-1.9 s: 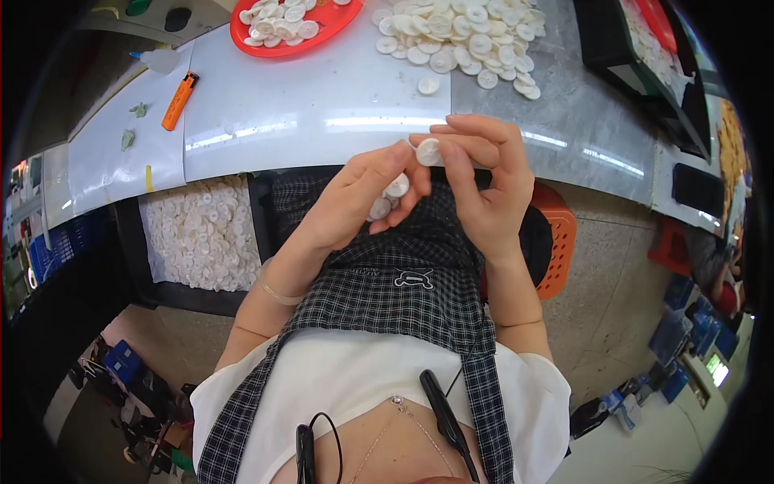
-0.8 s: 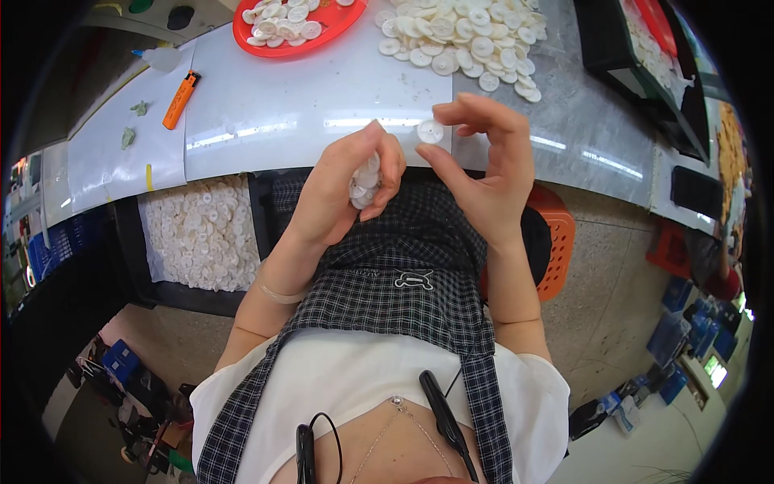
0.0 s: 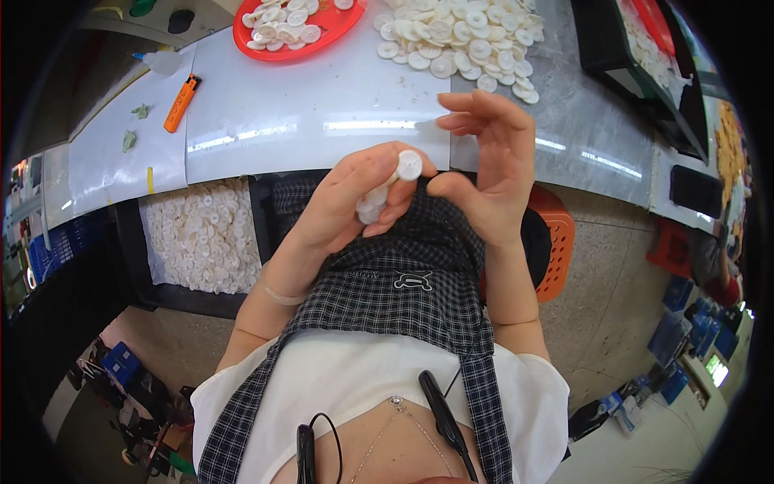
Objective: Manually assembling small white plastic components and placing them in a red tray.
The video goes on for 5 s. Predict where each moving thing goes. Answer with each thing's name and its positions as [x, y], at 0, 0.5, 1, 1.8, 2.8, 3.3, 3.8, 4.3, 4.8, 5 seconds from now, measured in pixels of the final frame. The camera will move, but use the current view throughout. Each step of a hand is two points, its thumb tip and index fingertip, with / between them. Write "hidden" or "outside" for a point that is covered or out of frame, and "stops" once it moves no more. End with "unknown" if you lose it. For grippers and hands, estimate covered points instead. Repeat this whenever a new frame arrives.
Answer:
red plastic plate: [298, 18] [298, 18] [298, 18] [287, 13] hidden [679, 73] [643, 53] stops
small heap of white plastic gears: [281, 24] [281, 24] [281, 24] [268, 18] [698, 75] hidden hidden hidden hidden hidden
left hand: [385, 146]/[433, 171] [224, 226]/[215, 207] [269, 121]/[265, 97] [284, 72]/[281, 58] [374, 423]/[489, 370] [522, 297]/[526, 280] outside unknown
right hand: [421, 194]/[479, 91] [495, 92]/[512, 56] [473, 10]/outside [374, 29]/[393, 13] unknown

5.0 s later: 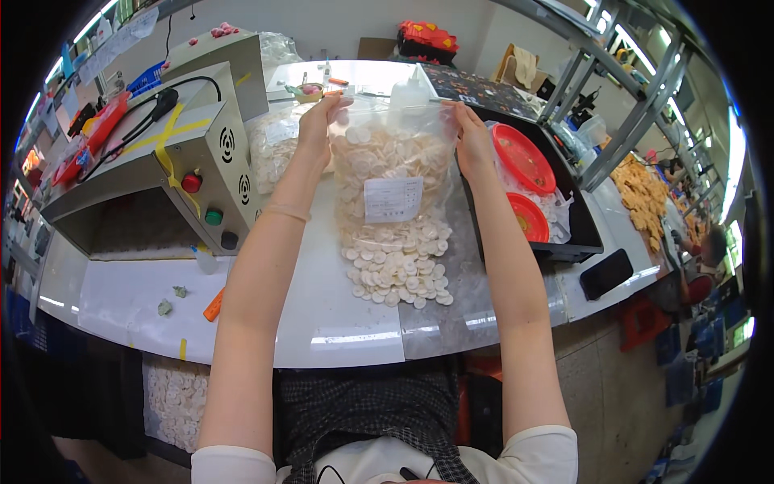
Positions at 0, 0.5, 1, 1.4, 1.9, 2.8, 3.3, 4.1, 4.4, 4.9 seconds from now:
labeled clear bag of white gears: [394, 179] [382, 186] [379, 184] [384, 178] [381, 181] hidden hidden hidden hidden [382, 186]
white plastic gear: hidden hidden hidden hidden hidden [400, 279] [385, 332] [369, 357] [375, 352] [404, 337]
white plastic gear: hidden hidden hidden hidden hidden hidden hidden [389, 294] [398, 335] [479, 257]
left hand: [331, 93]/[341, 95] [320, 110]/[331, 115] [364, 157]/[336, 154] [368, 143]/[346, 143] [347, 169]/[323, 159] [372, 365]/[379, 362] [381, 354]/[381, 333] [377, 367]/[370, 343] [383, 361]/[374, 337] [381, 354]/[379, 337]
right hand: [460, 104]/[443, 104] [409, 153]/[409, 159] [409, 150]/[412, 155] [413, 149]/[418, 156] [421, 166]/[422, 175] [408, 288]/[414, 279] [400, 332]/[400, 326] [388, 297]/[394, 292] [399, 336]/[397, 329] [486, 260]/[493, 253]

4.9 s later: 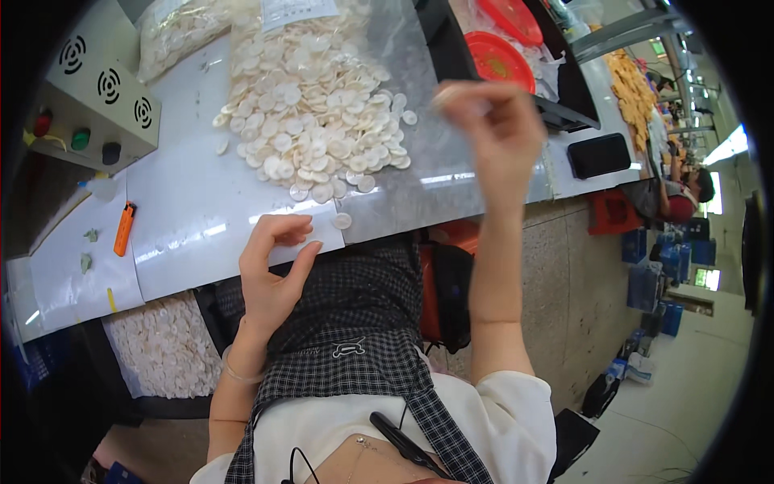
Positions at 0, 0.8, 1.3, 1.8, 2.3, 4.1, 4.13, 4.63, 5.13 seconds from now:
red plastic plate: [498, 64] [509, 62] [505, 89] [335, 208] [167, 192] [190, 184] stops
white plastic gear: [342, 220] [342, 220] [342, 220] [342, 220] [342, 220] [297, 258] [298, 258] [298, 260] [274, 250]
white plastic gear: hidden hidden hidden hidden hidden [303, 214] [304, 214] [303, 214] [304, 236]
left hand: [312, 244]/[304, 222] [310, 241]/[311, 233] [313, 249]/[314, 241] [287, 254]/[284, 220] [144, 243]/[139, 231] [314, 278]/[294, 244] [314, 278]/[293, 244] [312, 279]/[295, 247] [301, 258]/[293, 236]
right hand: [453, 103]/[463, 95] [537, 53]/[544, 55] [556, 108]/[562, 99] [400, 199]/[404, 177] [371, 211]/[374, 194] [310, 224]/[308, 211] [310, 225]/[311, 212] [307, 222]/[315, 210] [313, 233]/[319, 219]

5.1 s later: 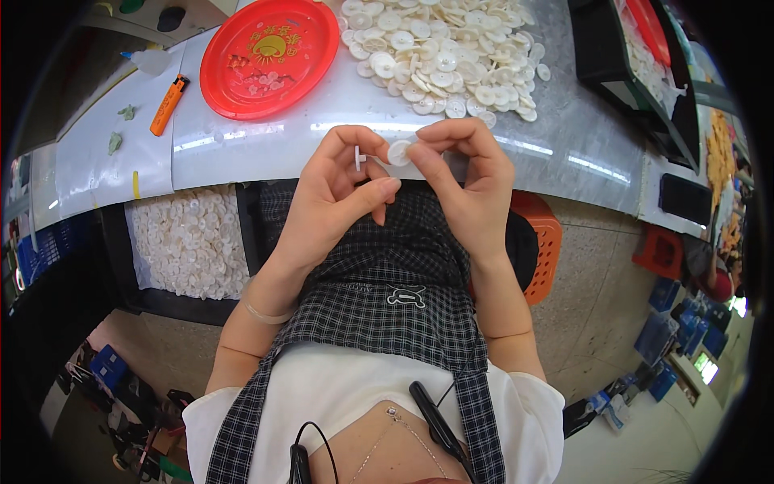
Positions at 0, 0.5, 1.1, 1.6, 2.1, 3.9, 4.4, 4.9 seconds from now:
white plastic gear: hidden hidden [414, 77] [387, 162] [379, 169] hidden hidden hidden
handful of white plastic gears: hidden hidden [364, 158] [357, 164] [351, 168] [363, 165] [357, 173] [373, 171]
white plastic gear: hidden hidden hidden hidden [407, 125] [391, 160] [383, 168] hidden
left hand: [392, 178]/[388, 149] [392, 179]/[397, 147] [371, 159]/[389, 144] [376, 176]/[402, 145] [375, 189]/[391, 141] [386, 174]/[391, 146] [385, 184]/[387, 161] [395, 173]/[387, 158]
right hand: [412, 153]/[426, 138] [439, 109]/[451, 93] [426, 97]/[433, 86] [428, 142]/[430, 121] [414, 141]/[422, 132] [413, 161]/[413, 161] [442, 131]/[443, 119] [440, 129]/[446, 121]

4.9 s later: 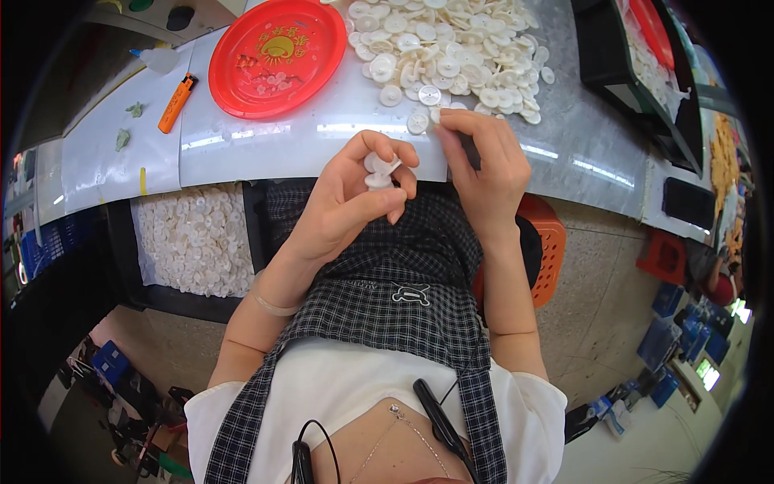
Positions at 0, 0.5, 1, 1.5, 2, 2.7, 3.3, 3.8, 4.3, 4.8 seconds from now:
handful of white plastic gears: [379, 171] [378, 172] [366, 174] [368, 189] [376, 174] [377, 196] [366, 192] [355, 200] [383, 203] [378, 197]
white plastic gear: [437, 115] [402, 152] [380, 162] [388, 173] hidden hidden hidden hidden hidden hidden
white plastic gear: [417, 122] [417, 122] [417, 122] [416, 135] [424, 155] [400, 160] hidden hidden hidden hidden
white plastic gear: hidden hidden hidden hidden hidden hidden [429, 125] [412, 176] [410, 171] [402, 165]
left hand: [401, 173]/[393, 159] [391, 147]/[409, 143] [401, 175]/[404, 154] [408, 190]/[412, 168] [405, 180]/[411, 169] [378, 151]/[414, 165] [365, 142]/[389, 154] [361, 140]/[390, 155] [406, 177]/[421, 156] [398, 175]/[413, 148]
right hand: [445, 130]/[451, 123] [416, 171]/[423, 166] [423, 157]/[429, 141] [425, 146]/[423, 135] [417, 176]/[441, 125] [459, 131]/[471, 109] [433, 143]/[438, 133] [417, 185]/[428, 176] [427, 162]/[454, 140] [434, 170]/[449, 146]

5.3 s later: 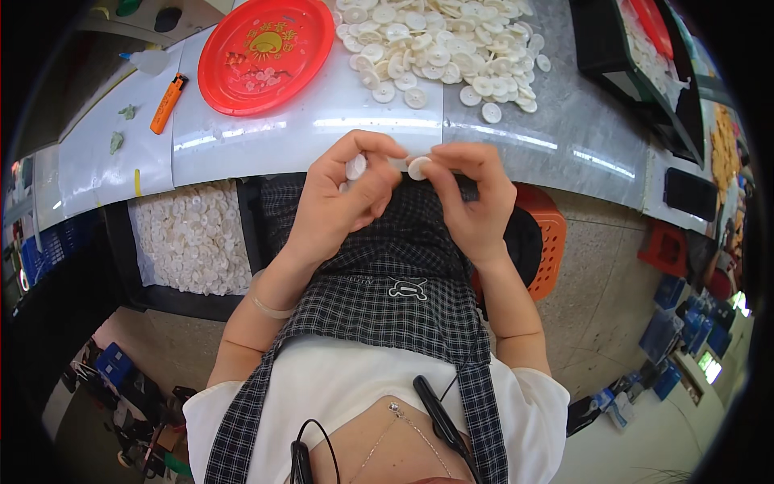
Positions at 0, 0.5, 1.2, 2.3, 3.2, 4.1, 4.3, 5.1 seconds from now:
handful of white plastic gears: [354, 171] [350, 179] [324, 177] [325, 168] [322, 163] [328, 166] [320, 161] [347, 171]
white plastic gear: [420, 167] [396, 167] hidden hidden hidden hidden hidden hidden
white plastic gear: [415, 98] [415, 98] [374, 127] hidden hidden hidden hidden hidden
white plastic gear: [383, 92] [383, 92] [383, 92] [391, 163] [363, 149] hidden hidden hidden
white plastic gear: hidden hidden hidden hidden [404, 81] [404, 81] [404, 81] [408, 113]
left hand: [381, 168]/[398, 165] [407, 193]/[403, 153] [310, 117]/[339, 144] [353, 154]/[357, 127] [375, 168]/[361, 129] [386, 173]/[376, 146] [377, 161]/[367, 140] [401, 190]/[394, 157]
right hand: [418, 174]/[433, 161] [430, 125]/[435, 105] [390, 141]/[392, 129] [398, 174]/[397, 161] [390, 131]/[385, 118] [382, 154]/[397, 124] [394, 133]/[398, 109] [420, 128]/[427, 111]

